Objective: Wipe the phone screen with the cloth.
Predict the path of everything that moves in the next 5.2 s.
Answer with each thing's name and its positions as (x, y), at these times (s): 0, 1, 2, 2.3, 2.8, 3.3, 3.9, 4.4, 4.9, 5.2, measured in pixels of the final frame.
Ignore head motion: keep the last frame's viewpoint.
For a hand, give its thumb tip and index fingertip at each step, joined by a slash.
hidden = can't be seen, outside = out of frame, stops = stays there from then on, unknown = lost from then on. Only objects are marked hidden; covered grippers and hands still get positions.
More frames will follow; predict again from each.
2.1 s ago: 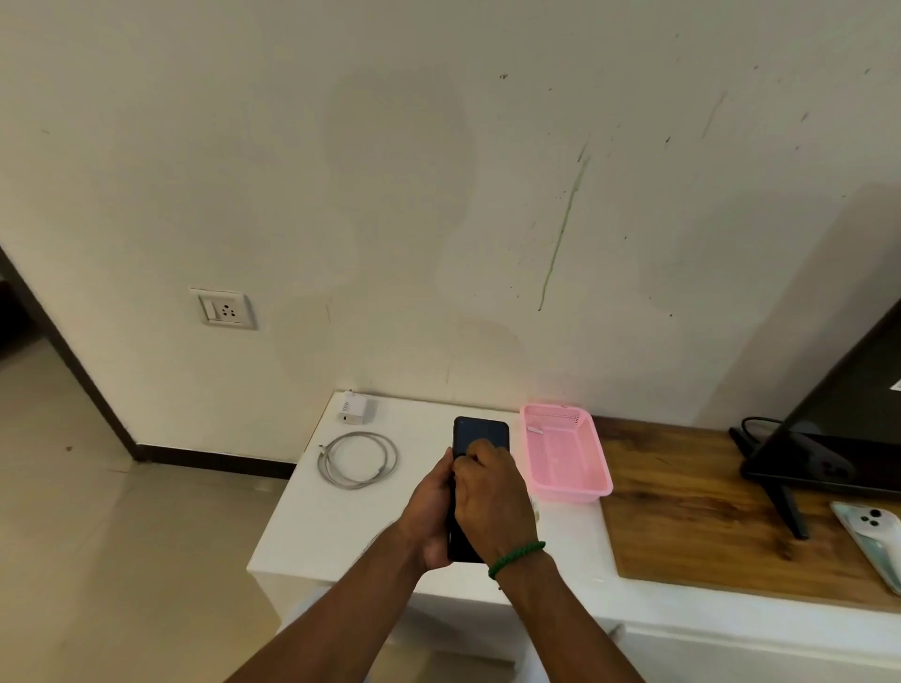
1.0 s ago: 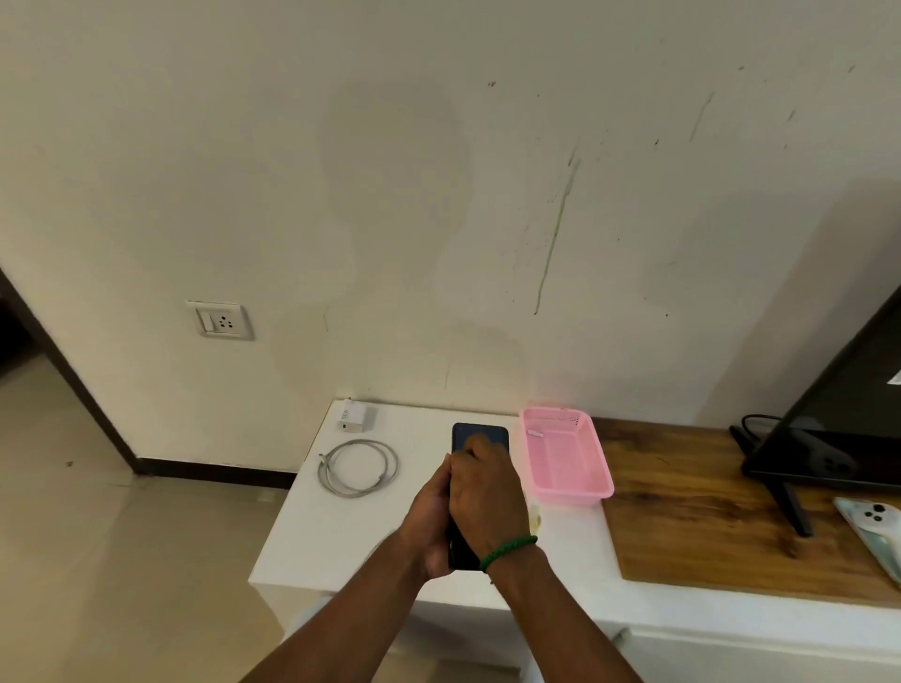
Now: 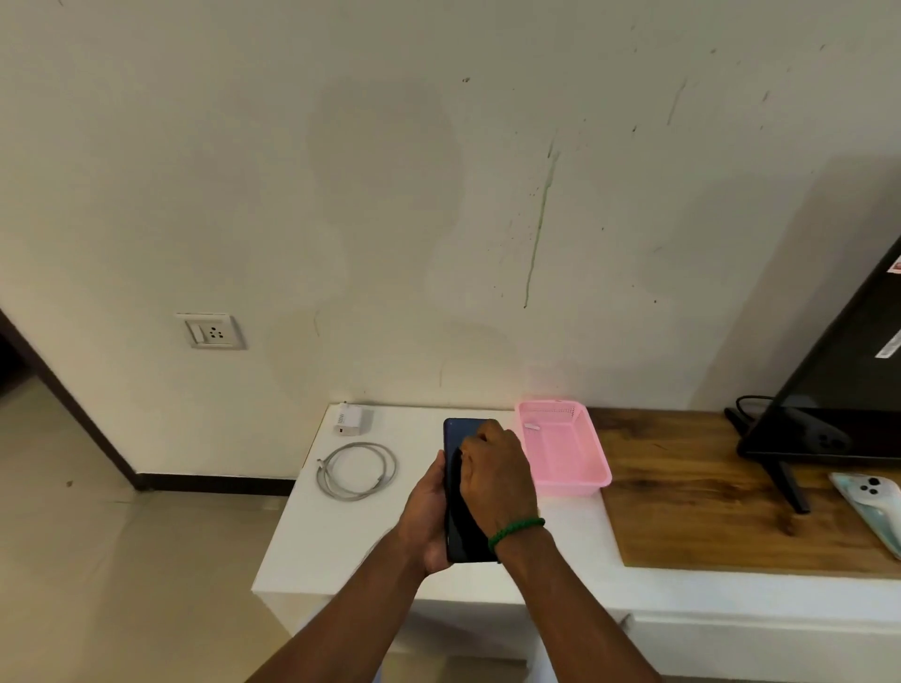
black smartphone: (469, 487) (474, 491) (465, 482) (471, 484) (468, 469) (464, 474) (469, 474) (468, 464) (470, 474) (473, 477)
right hand: (472, 450)/(472, 462) (499, 439)/(496, 450) (477, 464)/(476, 476) (497, 445)/(494, 456) (443, 490)/(447, 492) (471, 470)/(471, 480) (480, 453)/(482, 462) (433, 519)/(442, 506) (485, 461)/(486, 469) (493, 466)/(494, 472)

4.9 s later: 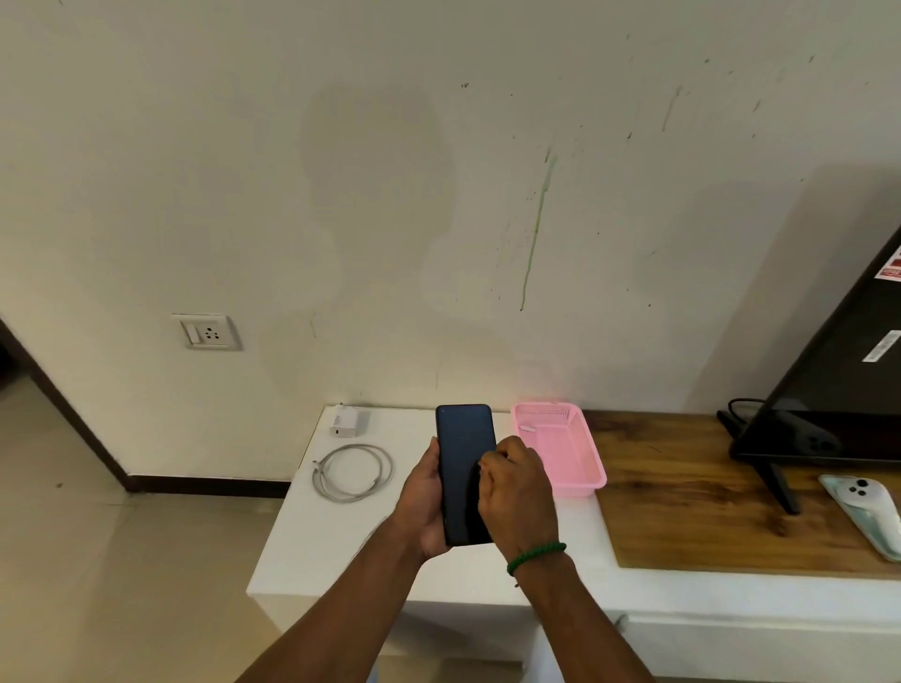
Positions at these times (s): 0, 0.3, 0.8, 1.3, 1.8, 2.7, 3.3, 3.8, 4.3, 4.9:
right hand: (483, 462)/(483, 469) (491, 467)/(491, 472) (506, 428)/(503, 434) (504, 436)/(501, 445) (491, 471)/(493, 472) (446, 470)/(446, 467) (490, 454)/(491, 466) (470, 461)/(471, 471) (449, 492)/(456, 489) (493, 480)/(498, 484)

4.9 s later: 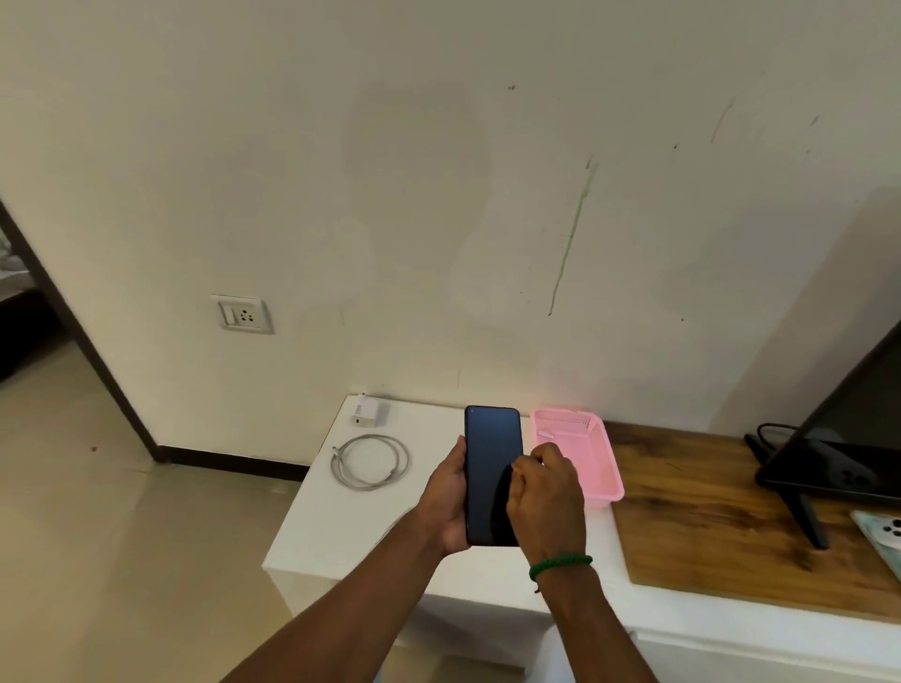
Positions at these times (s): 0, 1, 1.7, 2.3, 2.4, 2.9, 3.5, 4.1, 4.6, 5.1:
left hand: (465, 440)/(516, 461) (465, 437)/(515, 459) (474, 438)/(519, 457) (464, 435)/(515, 449) (464, 434)/(515, 448) (465, 427)/(512, 443) (463, 424)/(508, 440) (459, 435)/(509, 454) stops
right hand: (512, 481)/(516, 485) (511, 483)/(514, 486) (466, 499)/(473, 496) (460, 533)/(464, 525) (459, 541)/(464, 534) (473, 544)/(479, 536) (511, 526)/(514, 524) (514, 468)/(516, 480) (474, 489)/(477, 497) (497, 486)/(495, 495)

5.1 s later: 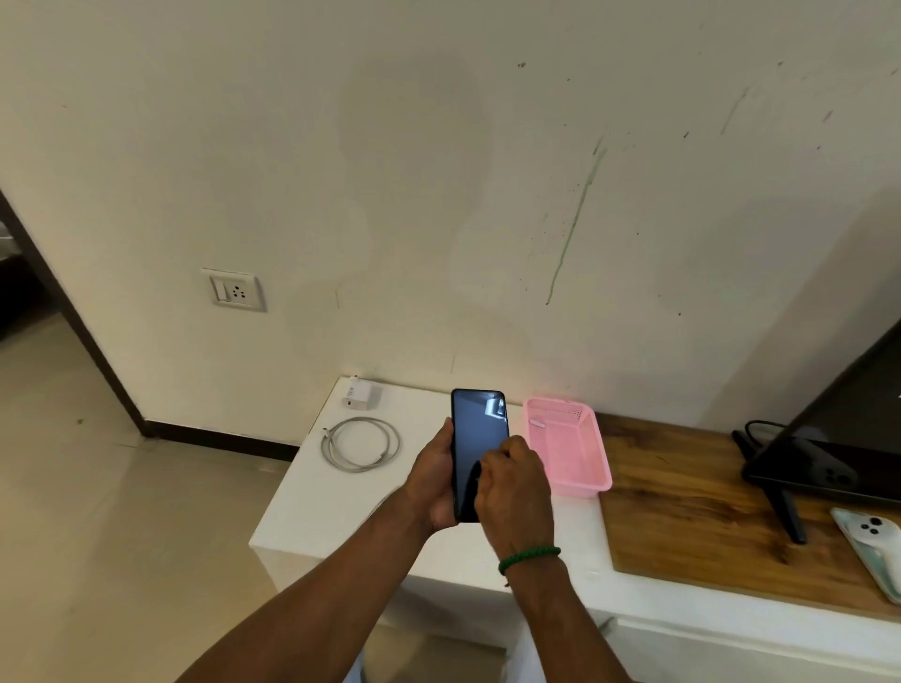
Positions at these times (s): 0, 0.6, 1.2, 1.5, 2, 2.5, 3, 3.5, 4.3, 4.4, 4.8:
black smartphone: (480, 453) (479, 453) (482, 449) (481, 451) (478, 451) (483, 448) (482, 450) (481, 448) (483, 452) (483, 454) (492, 470)
small orange cloth: hidden (494, 468) (468, 476) (506, 467) (486, 470) (462, 488) (502, 482) (455, 497) (507, 498) (507, 496) (516, 454)
right hand: (488, 472)/(486, 481) (493, 466)/(492, 476) (466, 471)/(465, 480) (509, 467)/(507, 481) (486, 464)/(488, 474) (457, 500)/(460, 504) (495, 478)/(501, 483) (442, 514)/(449, 513) (499, 509)/(504, 511) (499, 508)/(505, 508) (522, 451)/(521, 471)

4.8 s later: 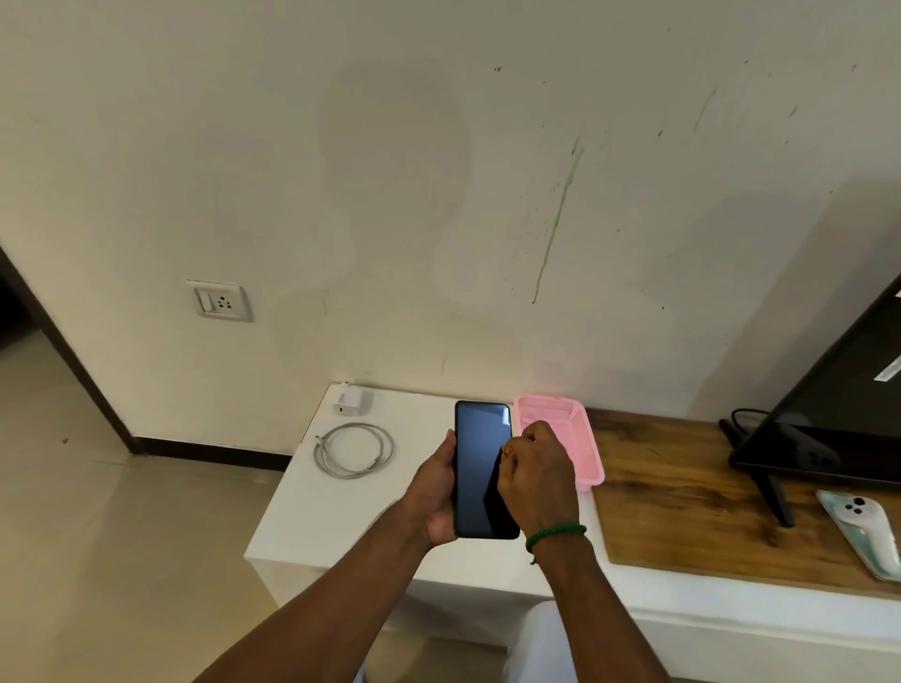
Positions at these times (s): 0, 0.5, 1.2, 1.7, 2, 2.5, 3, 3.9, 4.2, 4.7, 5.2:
black smartphone: (484, 469) (488, 480) (485, 476) (476, 449) (473, 448) (470, 450) (468, 454) (454, 495) (451, 501) (456, 492) (459, 454)
small orange cloth: (507, 452) (511, 414) (466, 424) (449, 499) (452, 507) (489, 505) (502, 502) (565, 517) (560, 524) (562, 527) (564, 531)
left hand: (453, 433)/(501, 451) (463, 441)/(507, 466) (487, 433)/(520, 455) (451, 418)/(502, 433) (444, 414)/(499, 432) (438, 413)/(492, 430) (440, 414)/(491, 431) (439, 463)/(462, 482) (436, 473)/(453, 489) (444, 469)/(460, 479) (436, 430)/(465, 439)
right hand: (513, 448)/(512, 468) (517, 416)/(515, 431) (474, 429)/(471, 436) (445, 509)/(449, 511) (438, 533)/(447, 524) (488, 518)/(489, 519) (500, 513)/(503, 514) (567, 516)/(572, 524) (563, 519)/(569, 528) (559, 483)/(580, 470) (479, 454)/(472, 452)

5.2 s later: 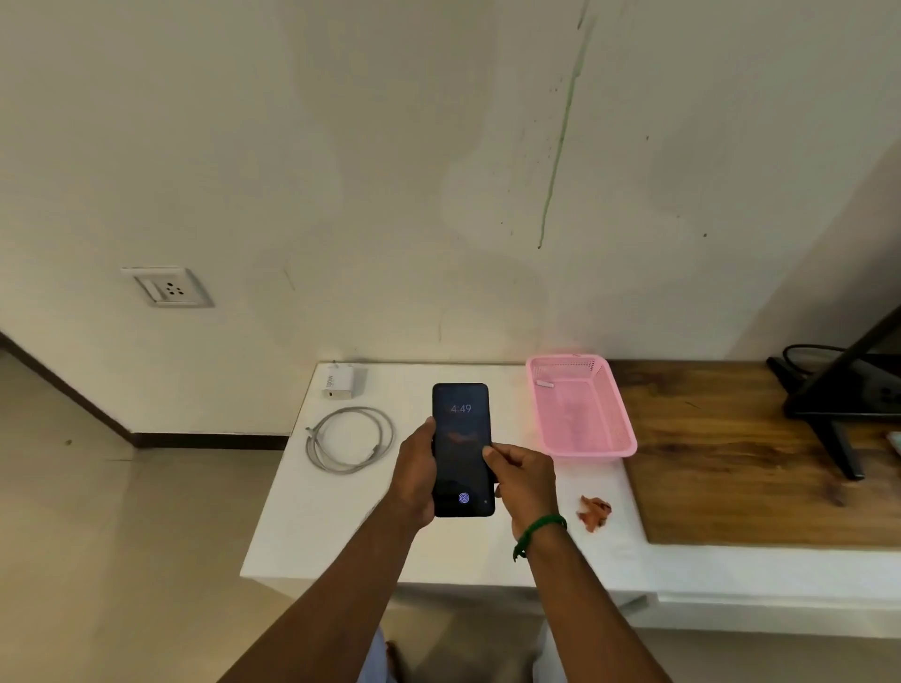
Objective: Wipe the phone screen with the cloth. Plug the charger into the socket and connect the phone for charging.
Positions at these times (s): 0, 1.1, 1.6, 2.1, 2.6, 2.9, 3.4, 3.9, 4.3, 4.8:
black smartphone: (463, 449) (451, 470) (451, 480) (452, 482) (453, 483) (454, 483) (458, 477) stops
left hand: (433, 424)/(469, 431) (425, 461)/(433, 460) (427, 465)/(432, 467) (428, 466)/(433, 472) (431, 467)/(434, 471) (428, 464)/(432, 469) (379, 430)/(378, 447) (319, 389)/(304, 386) (323, 374)/(322, 396) (337, 375)/(330, 383)
right hand: (487, 449)/(478, 449) (472, 468)/(473, 480) (471, 478)/(470, 486) (470, 476)/(472, 485) (468, 478)/(477, 482) (467, 477)/(477, 482) (418, 432)/(415, 438) (348, 416)/(358, 390) (333, 402)/(344, 380) (338, 400)/(349, 376)

